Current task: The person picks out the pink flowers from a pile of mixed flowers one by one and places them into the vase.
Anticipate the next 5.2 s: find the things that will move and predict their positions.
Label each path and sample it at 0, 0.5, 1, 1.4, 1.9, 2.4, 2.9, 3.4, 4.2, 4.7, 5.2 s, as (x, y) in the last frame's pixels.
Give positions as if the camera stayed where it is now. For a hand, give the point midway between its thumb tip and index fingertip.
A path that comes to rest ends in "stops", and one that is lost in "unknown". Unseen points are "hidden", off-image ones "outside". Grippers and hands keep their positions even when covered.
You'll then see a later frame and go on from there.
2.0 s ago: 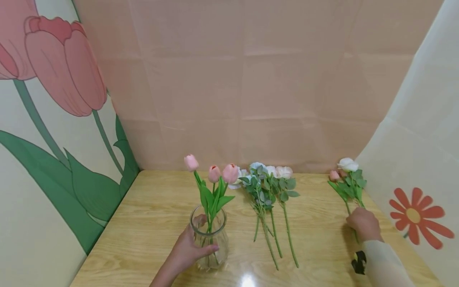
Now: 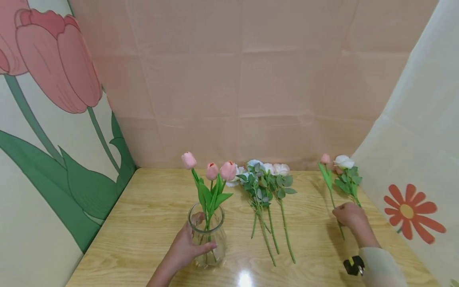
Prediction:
pink tulip: (331, 190) (327, 186) (323, 185) (319, 184) (313, 182) (307, 179) (297, 176) (289, 175) (276, 175) (267, 175) (257, 171)
right hand: (347, 212) (342, 206) (339, 204) (335, 204) (329, 205) (324, 206) (314, 205) (306, 206) (293, 209) (282, 210) (268, 210)

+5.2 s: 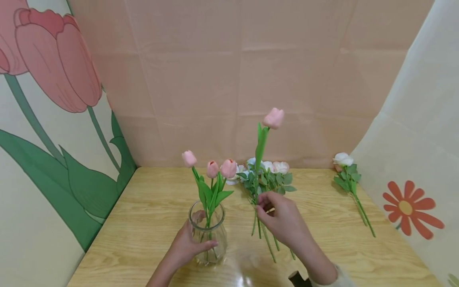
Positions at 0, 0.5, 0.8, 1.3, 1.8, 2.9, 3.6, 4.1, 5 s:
pink tulip: (257, 168) (249, 164) (245, 160) (239, 156) (236, 156) (216, 183) (191, 214) stops
right hand: (268, 207) (255, 204) (248, 200) (241, 197) (235, 191) (226, 208) (225, 210) (230, 211) (251, 209)

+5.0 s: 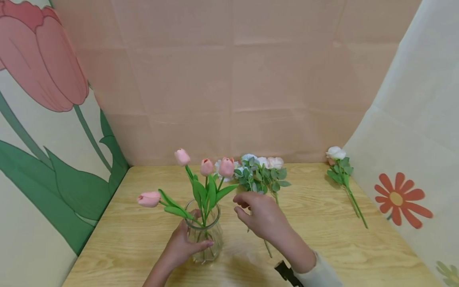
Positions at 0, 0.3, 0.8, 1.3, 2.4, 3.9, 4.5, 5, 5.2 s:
right hand: (246, 207) (254, 205) (263, 203) (273, 201) (294, 198) (318, 196) (326, 195) (333, 196) (336, 195)

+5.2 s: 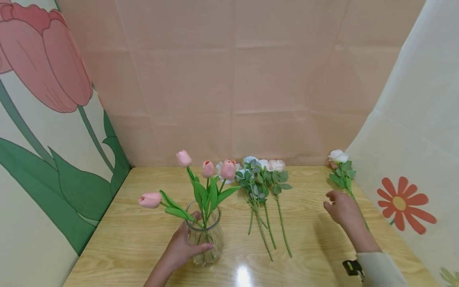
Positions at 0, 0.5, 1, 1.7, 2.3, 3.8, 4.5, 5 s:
right hand: (338, 199) (344, 200) (350, 201) (357, 203) (361, 204) (365, 215) (369, 215) (370, 216)

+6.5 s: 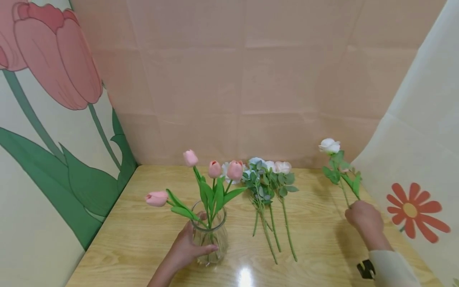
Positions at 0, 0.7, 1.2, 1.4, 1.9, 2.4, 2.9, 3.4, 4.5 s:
white rose: (340, 178) (322, 180) (308, 182) (302, 182) (288, 185) (282, 189) (281, 192) stops
right hand: (363, 215) (348, 219) (334, 221) (329, 221) (318, 222) (309, 223) (305, 224) (302, 218) (324, 212)

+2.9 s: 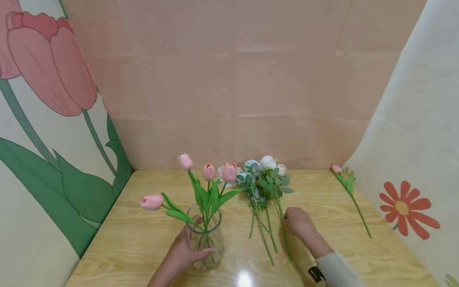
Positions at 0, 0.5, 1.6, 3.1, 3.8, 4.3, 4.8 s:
right hand: (300, 224) (298, 219) (319, 212) (344, 212) (354, 218) (359, 219) (362, 220)

